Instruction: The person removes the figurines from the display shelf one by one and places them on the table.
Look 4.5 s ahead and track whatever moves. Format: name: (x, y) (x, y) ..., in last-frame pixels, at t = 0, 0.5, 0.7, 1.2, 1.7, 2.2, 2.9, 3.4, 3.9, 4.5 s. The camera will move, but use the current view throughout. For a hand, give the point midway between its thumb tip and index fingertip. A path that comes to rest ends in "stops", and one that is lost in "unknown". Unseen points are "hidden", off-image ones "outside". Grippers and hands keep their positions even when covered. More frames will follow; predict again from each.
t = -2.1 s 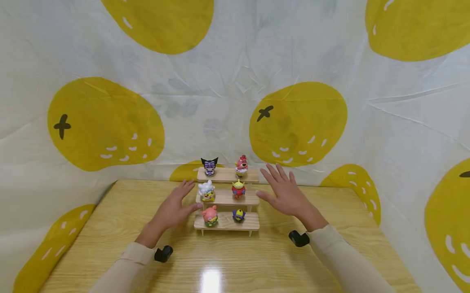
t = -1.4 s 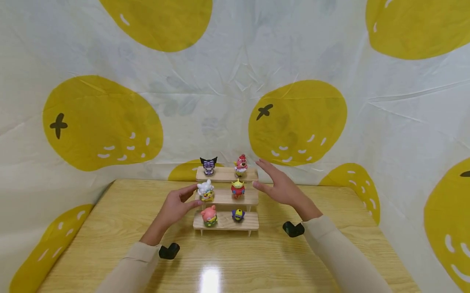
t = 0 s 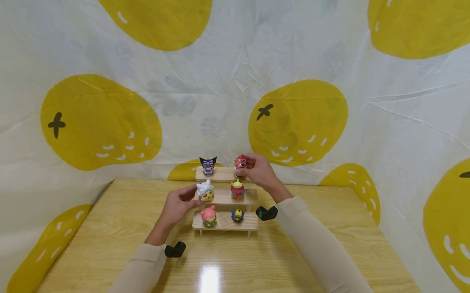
pink bear figurine: (240, 165) (245, 164) (248, 163) (252, 162) (256, 163) (261, 162) (266, 163) (273, 163) (278, 163) (282, 167)
right hand: (240, 167) (245, 165) (247, 165) (251, 166) (256, 164) (261, 164) (266, 166) (274, 165) (278, 165) (283, 168)

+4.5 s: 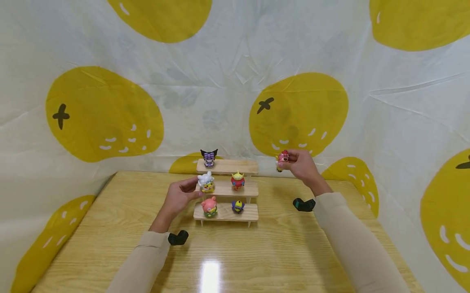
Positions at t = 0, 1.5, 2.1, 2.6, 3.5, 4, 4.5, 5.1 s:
pink bear figurine: (282, 160) (294, 165) (298, 166) (302, 168) (304, 170) (304, 172) stops
right hand: (283, 162) (295, 165) (299, 166) (303, 168) (306, 170) (305, 172) stops

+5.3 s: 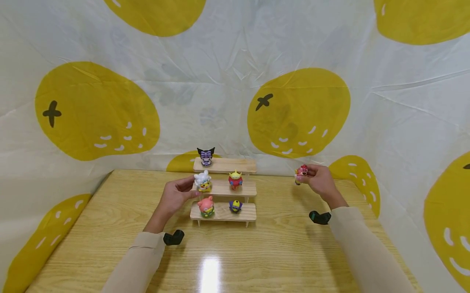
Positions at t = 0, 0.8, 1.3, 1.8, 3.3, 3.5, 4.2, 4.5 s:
pink bear figurine: (301, 173) (300, 175) (300, 176) (300, 177) (300, 181) stops

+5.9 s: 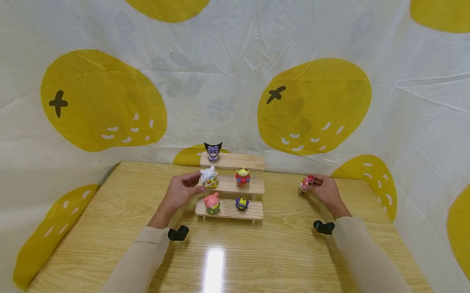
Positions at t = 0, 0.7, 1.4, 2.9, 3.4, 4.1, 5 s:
right hand: (309, 182) (308, 183) (308, 183) (315, 173) (306, 169) (287, 162) (268, 157)

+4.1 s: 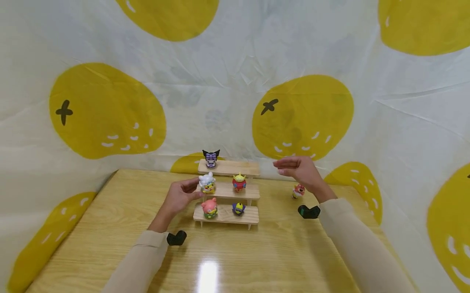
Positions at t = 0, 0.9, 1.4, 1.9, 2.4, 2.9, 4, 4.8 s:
purple figurine with black ears: (211, 159) (211, 159) (211, 159) (211, 159) (211, 159) (211, 159) (222, 157) (236, 154)
right hand: (281, 167) (263, 163) (250, 161) (236, 159) (224, 155) (215, 155) (222, 153) (238, 152)

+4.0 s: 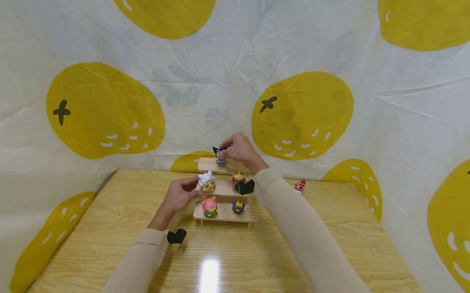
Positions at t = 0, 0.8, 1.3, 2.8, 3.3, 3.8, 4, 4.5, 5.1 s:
purple figurine with black ears: (221, 155) (235, 153) (244, 154) (266, 156) (270, 158) (275, 161) (277, 162) (278, 165) (281, 167)
right hand: (221, 152) (237, 150) (247, 151) (270, 153) (275, 155) (280, 158) (281, 160) (283, 162) (285, 165)

